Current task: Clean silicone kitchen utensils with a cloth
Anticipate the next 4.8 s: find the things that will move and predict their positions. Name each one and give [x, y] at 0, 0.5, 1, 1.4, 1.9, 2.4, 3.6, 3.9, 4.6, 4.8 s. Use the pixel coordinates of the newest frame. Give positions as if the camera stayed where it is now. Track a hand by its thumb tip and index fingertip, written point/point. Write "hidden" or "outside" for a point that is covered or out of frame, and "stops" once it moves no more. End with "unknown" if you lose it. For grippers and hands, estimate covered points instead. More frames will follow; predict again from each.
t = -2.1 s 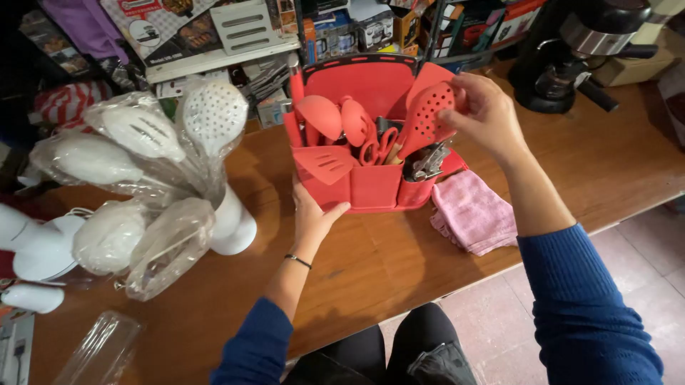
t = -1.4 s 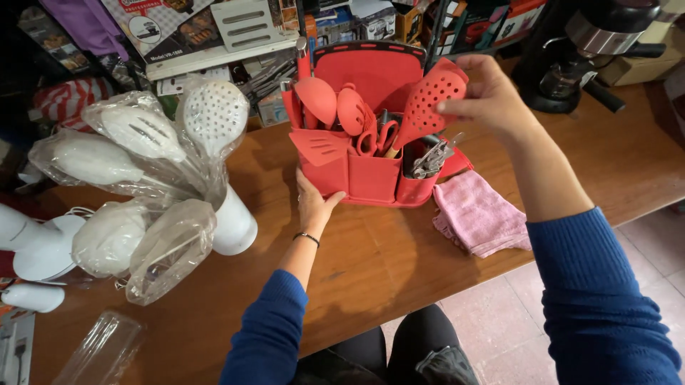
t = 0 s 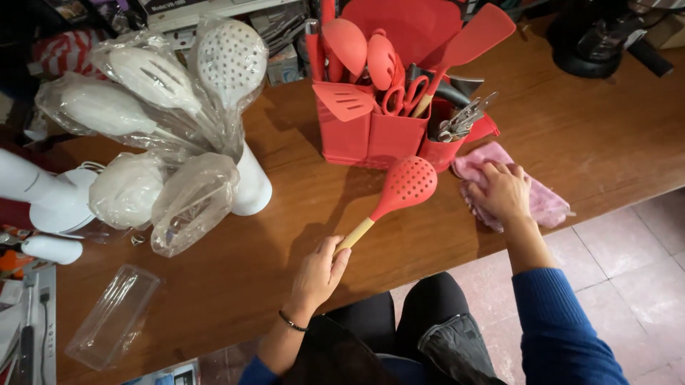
red perforated skimmer spoon with wooden handle: [380, 212] [392, 226] [380, 248] [391, 244] [390, 239] [376, 236] [385, 247] [355, 219] [369, 228] [370, 225]
pink cloth: [512, 190] [442, 212] [423, 217] [427, 222] [424, 214] [439, 213] [464, 235] [447, 232] [404, 235] [437, 218]
left hand: [349, 251]/[344, 236] [359, 267]/[358, 243] [358, 276]/[358, 255] [354, 275]/[355, 255] [355, 270]/[356, 250] [340, 274]/[340, 252] [346, 283]/[349, 263] [331, 252]/[354, 256] [349, 256]/[364, 239] [347, 261]/[360, 241]
right hand: [466, 187]/[481, 173] [446, 218]/[446, 195] [390, 240]/[389, 227] [424, 194]/[428, 183] [400, 215]/[375, 209] [454, 183]/[457, 177] [448, 172]/[441, 177] [467, 170]/[459, 186] [378, 225]/[380, 207] [397, 218]/[390, 196]

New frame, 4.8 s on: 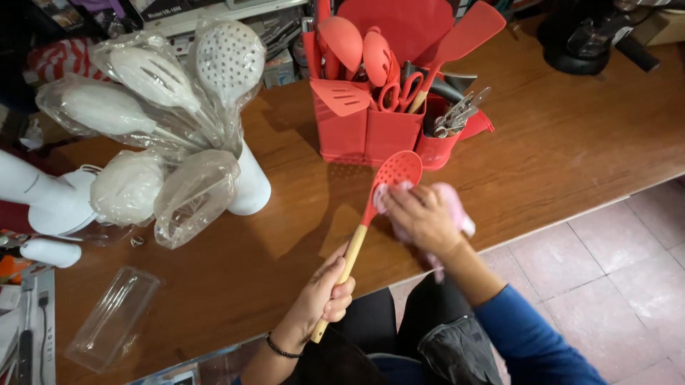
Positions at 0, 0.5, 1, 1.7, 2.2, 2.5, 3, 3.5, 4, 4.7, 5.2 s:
red perforated skimmer spoon with wooden handle: [364, 225] [367, 222] [364, 225] [366, 220] [371, 215] [389, 223] [394, 242] [389, 211] [366, 238] [290, 218] [299, 215]
pink cloth: [430, 216] [403, 235] [441, 191] [406, 214] [437, 210] [396, 217] [427, 216] [418, 234] [456, 193] [421, 226] [323, 223]
left hand: [341, 260]/[355, 241] [348, 256]/[360, 238] [340, 262]/[355, 246] [350, 260]/[359, 234] [358, 266]/[353, 243] [371, 277]/[367, 250] [360, 282]/[360, 258] [362, 284]/[365, 237] [340, 287]/[343, 254] [287, 269]/[282, 238] [293, 262]/[292, 233]
right hand: [391, 217]/[383, 196] [381, 217]/[380, 199] [399, 203]/[380, 190] [402, 190]/[399, 175] [473, 194]/[474, 180] [366, 220]/[367, 204] [426, 148]/[427, 154] [432, 169]/[429, 170] [505, 156]/[494, 146] [389, 236]/[385, 197] [298, 240]/[288, 231]

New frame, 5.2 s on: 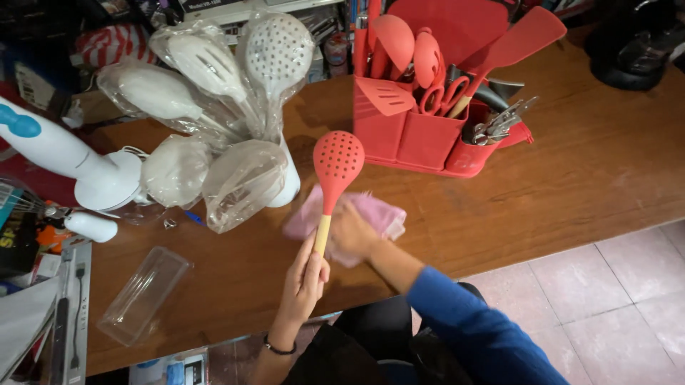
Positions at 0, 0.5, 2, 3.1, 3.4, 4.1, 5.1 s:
red perforated skimmer spoon with wooden handle: [326, 212] [360, 186] [348, 225] [352, 213] stops
pink cloth: [348, 221] [430, 214] [512, 221] [503, 214] [503, 214] [503, 214] [480, 195]
red solid spatula with wooden handle: [482, 73] [482, 73] [482, 73] [482, 73] [485, 73] [478, 199] [421, 237]
left hand: [317, 257]/[318, 228] [347, 247]/[345, 202] [386, 239]/[345, 201] [387, 227]/[387, 204] [385, 234]/[382, 210] [408, 255]/[386, 204] [377, 277]/[369, 260]
right hand: [322, 236]/[312, 226] [424, 217]/[422, 208] [473, 205]/[497, 179] [556, 85]/[565, 72] [535, 39]/[534, 54] [585, 150]/[593, 142] [456, 207]/[477, 175]

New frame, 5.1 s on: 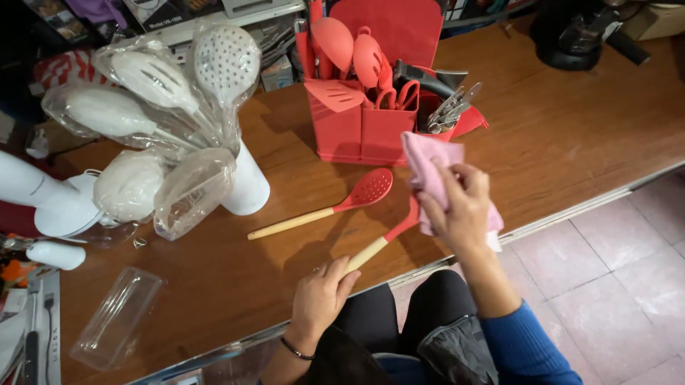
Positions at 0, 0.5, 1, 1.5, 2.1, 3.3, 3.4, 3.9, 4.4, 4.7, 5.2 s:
pink cloth: [444, 184] [425, 191] [373, 238] [462, 171] [407, 203] [419, 184] [401, 201] [430, 169] [384, 237] [425, 185] [368, 231]
red solid spatula with wooden handle: [396, 231] [391, 235] [398, 217] [388, 249] [367, 221] [368, 219] [364, 223] [365, 208] [353, 200] [385, 207] [372, 191]
left hand: [357, 275]/[348, 259] [350, 279]/[341, 263] [349, 273]/[337, 261] [341, 289]/[332, 271] [343, 273]/[337, 255] [335, 274]/[331, 253] [335, 271]/[331, 251] [333, 265]/[327, 241] [336, 265]/[331, 243] [362, 276]/[356, 247] [347, 265]/[341, 238]
right hand: [423, 198]/[440, 165] [413, 200]/[423, 176] [362, 257]/[353, 234] [447, 177]/[460, 163] [415, 220]/[416, 226] [396, 200]/[404, 170] [378, 212]/[378, 188] [402, 189]/[411, 163] [396, 243]/[388, 220] [410, 189]/[464, 144] [372, 241]/[364, 219]

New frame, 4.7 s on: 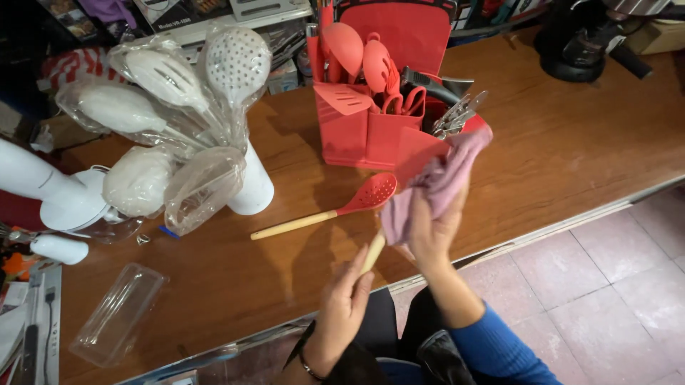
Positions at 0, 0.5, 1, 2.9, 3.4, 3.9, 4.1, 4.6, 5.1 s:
pink cloth: [433, 187] [374, 231] [458, 167] [530, 146] [468, 203] stops
red solid spatula with wooden handle: [392, 209] [379, 192] [372, 201] [358, 215] [351, 235] [349, 229] [349, 229] [344, 223] [350, 219]
left hand: [367, 275]/[363, 247] [353, 265]/[347, 237] [336, 255]/[334, 234] [323, 278]/[321, 255] [315, 263]/[313, 250] [316, 242]/[310, 233] [316, 239]/[310, 231] [310, 235]/[302, 226] [355, 166]/[341, 151]
right hand: [418, 190]/[473, 148] [378, 241]/[371, 219] [436, 186]/[448, 164] [504, 156]/[499, 137] [451, 209]/[454, 181] stops

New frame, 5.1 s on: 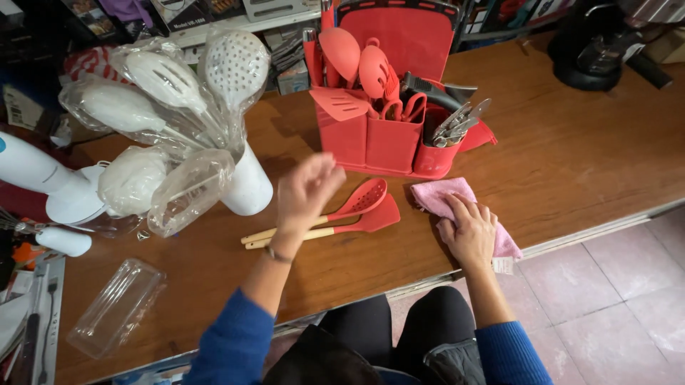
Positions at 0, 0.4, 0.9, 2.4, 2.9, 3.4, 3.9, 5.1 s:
pink cloth: [462, 216] [462, 216] [462, 216] [462, 216] [462, 216] [461, 217] [449, 214] [359, 204]
red slotted turner with wooden handle: [344, 104] [344, 104] [346, 103] [363, 200] [345, 204] [335, 218] [335, 213] [333, 218]
left hand: [342, 176]/[330, 161] [326, 99]/[327, 111] [323, 101]/[319, 114] [306, 237]/[324, 215] [329, 226]/[341, 217] [323, 227]/[319, 222] [326, 223]/[317, 216] [324, 227]/[314, 218]
right hand: [443, 221]/[447, 195] [445, 221]/[447, 197] [445, 221]/[447, 197] [376, 236]/[385, 220] [387, 232]/[397, 215] [423, 212]/[429, 196] [437, 214]/[440, 197] [349, 200]/[349, 185]

